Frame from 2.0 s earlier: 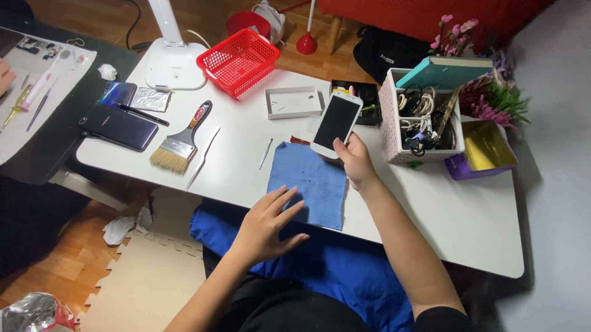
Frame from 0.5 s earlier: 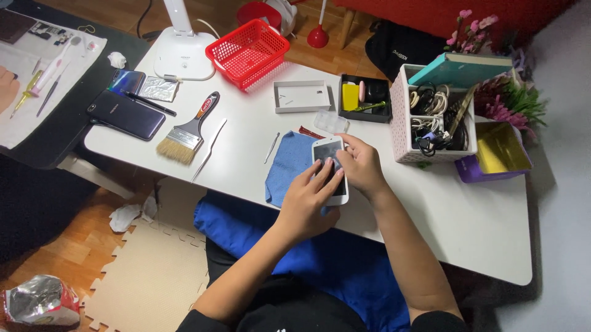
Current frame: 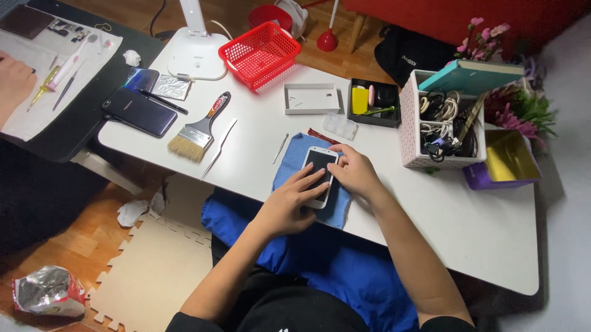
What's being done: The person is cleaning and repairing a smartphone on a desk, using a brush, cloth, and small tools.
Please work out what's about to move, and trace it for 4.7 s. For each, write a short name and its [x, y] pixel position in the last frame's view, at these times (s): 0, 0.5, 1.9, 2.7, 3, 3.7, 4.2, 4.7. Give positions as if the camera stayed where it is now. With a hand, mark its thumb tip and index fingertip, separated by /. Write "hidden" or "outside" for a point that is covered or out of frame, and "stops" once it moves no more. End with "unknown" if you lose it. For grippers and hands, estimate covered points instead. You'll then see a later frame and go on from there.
white cleaning wipe: hidden hidden [279, 178] [310, 179] [299, 184] [306, 157] [293, 183] [291, 188]
left hand: [310, 213]/[329, 185] [323, 206]/[325, 189] [245, 168]/[257, 162] [312, 217]/[313, 207] [307, 214]/[313, 203] [309, 219]/[313, 205] stops
right hand: [330, 168]/[331, 152] [325, 164]/[326, 153] [315, 219]/[302, 216] [327, 186]/[320, 165] [315, 196]/[305, 188] [317, 163]/[309, 161] [312, 182]/[302, 184] [307, 184]/[300, 188]

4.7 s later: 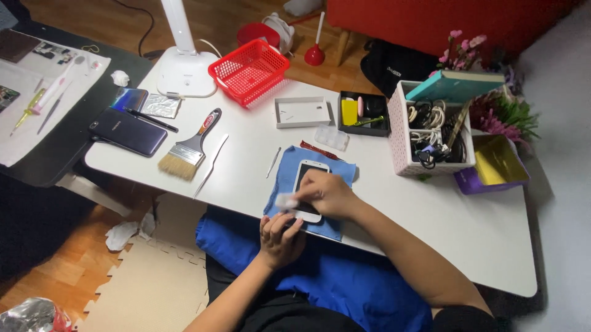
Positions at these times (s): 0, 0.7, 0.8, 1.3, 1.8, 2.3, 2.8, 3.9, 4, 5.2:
white cleaning wipe: [286, 201] [314, 175] [314, 191] [303, 183] [303, 182] [307, 171] [314, 179] [300, 210] [300, 214] [310, 168]
right hand: [302, 197]/[295, 200] [312, 181]/[319, 181] [306, 184]/[319, 186] [304, 189]/[303, 183] [304, 185]/[302, 185] [317, 175]/[307, 173] [321, 184]/[316, 185] [307, 213]/[303, 215] [313, 221]/[307, 223] [317, 165]/[307, 164]

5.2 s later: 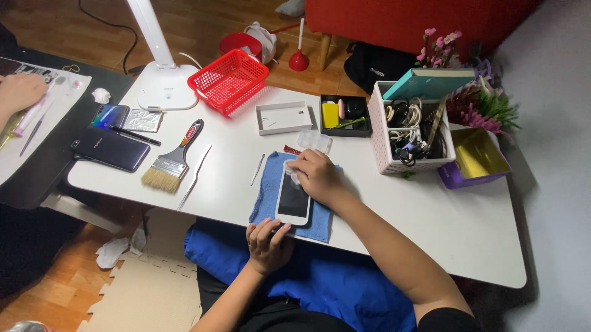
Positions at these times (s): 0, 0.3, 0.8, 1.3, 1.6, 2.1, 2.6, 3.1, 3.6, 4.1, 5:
white smartphone: [295, 193] [295, 190] [294, 194] [293, 194] [295, 194] [295, 192] [292, 195] [292, 196] [292, 193] [294, 195] [279, 179]
white cleaning wipe: [292, 171] [282, 215] [304, 176] [296, 185] [282, 206] [285, 215] [299, 179] [287, 186] [280, 198] [307, 165] [315, 166]
left hand: [294, 234]/[292, 223] [295, 234]/[291, 222] [293, 233]/[291, 222] [293, 234]/[291, 222] [289, 230]/[287, 223] [289, 231]/[285, 224] [287, 230]/[285, 222] [290, 230]/[284, 223] [287, 232]/[281, 223] [312, 219]/[299, 200] [274, 198]/[269, 185]
right hand: [299, 167]/[289, 167] [291, 215]/[286, 216] [308, 173]/[308, 176] [298, 182]/[298, 182] [284, 204]/[276, 203] [287, 218]/[281, 218] [307, 180]/[300, 181] [293, 186]/[284, 183] [285, 197]/[277, 196] [314, 167]/[309, 160] [318, 161]/[313, 154]

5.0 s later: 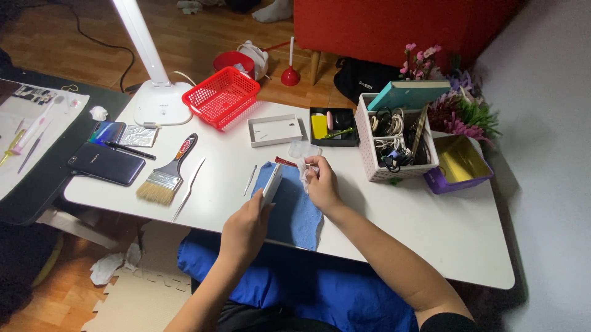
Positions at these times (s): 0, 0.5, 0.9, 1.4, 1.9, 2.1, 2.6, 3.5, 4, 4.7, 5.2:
white smartphone: [272, 186] [285, 196] [282, 198] [282, 199] [279, 204] stops
white cleaning wipe: [307, 173] [303, 172] [284, 183] [263, 218] [288, 188] [275, 182] [286, 177] [265, 225] [270, 224] [267, 221] [287, 218]
left hand: [266, 205]/[261, 192] [284, 205]/[275, 196] [294, 227]/[280, 203] [279, 238]/[277, 234] stops
right hand: [309, 168]/[305, 162] [310, 166]/[304, 161] [284, 192]/[280, 176] [277, 229]/[264, 228] [295, 193]/[285, 193] [285, 197]/[271, 195] [287, 185]/[283, 163] [274, 229]/[271, 229] [278, 225]/[274, 226] [274, 225]/[274, 223] [284, 216]/[287, 214]

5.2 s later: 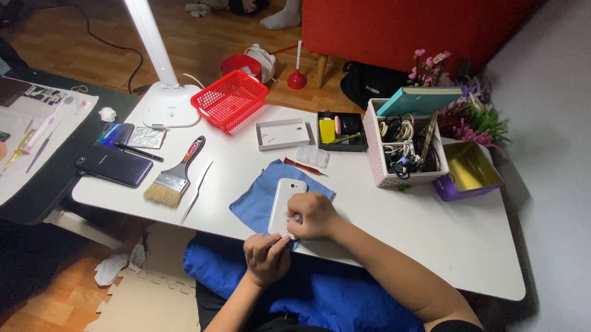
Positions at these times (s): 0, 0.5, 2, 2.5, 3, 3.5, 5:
white cleaning wipe: [295, 221] [289, 190] [303, 193] [274, 204] [276, 196] [282, 196] [289, 231]
right hand: [292, 220]/[295, 218] [293, 193]/[289, 190] [300, 195]/[300, 197] [280, 213]/[273, 208] [290, 211]/[274, 199] [293, 207]/[282, 203] [295, 225]/[298, 229]

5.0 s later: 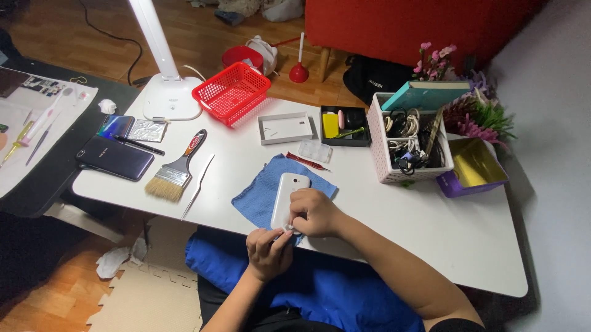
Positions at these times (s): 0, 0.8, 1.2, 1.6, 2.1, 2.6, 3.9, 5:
white cleaning wipe: [291, 226] [288, 227] [277, 202] [282, 198] [279, 201] [291, 187] [280, 196] hidden
right hand: [296, 220]/[300, 224] [294, 224]/[294, 226] [284, 216]/[280, 210] [287, 203]/[281, 197] [288, 210]/[280, 207] [299, 191]/[290, 186] [291, 203]/[278, 192] [270, 209]/[266, 174]

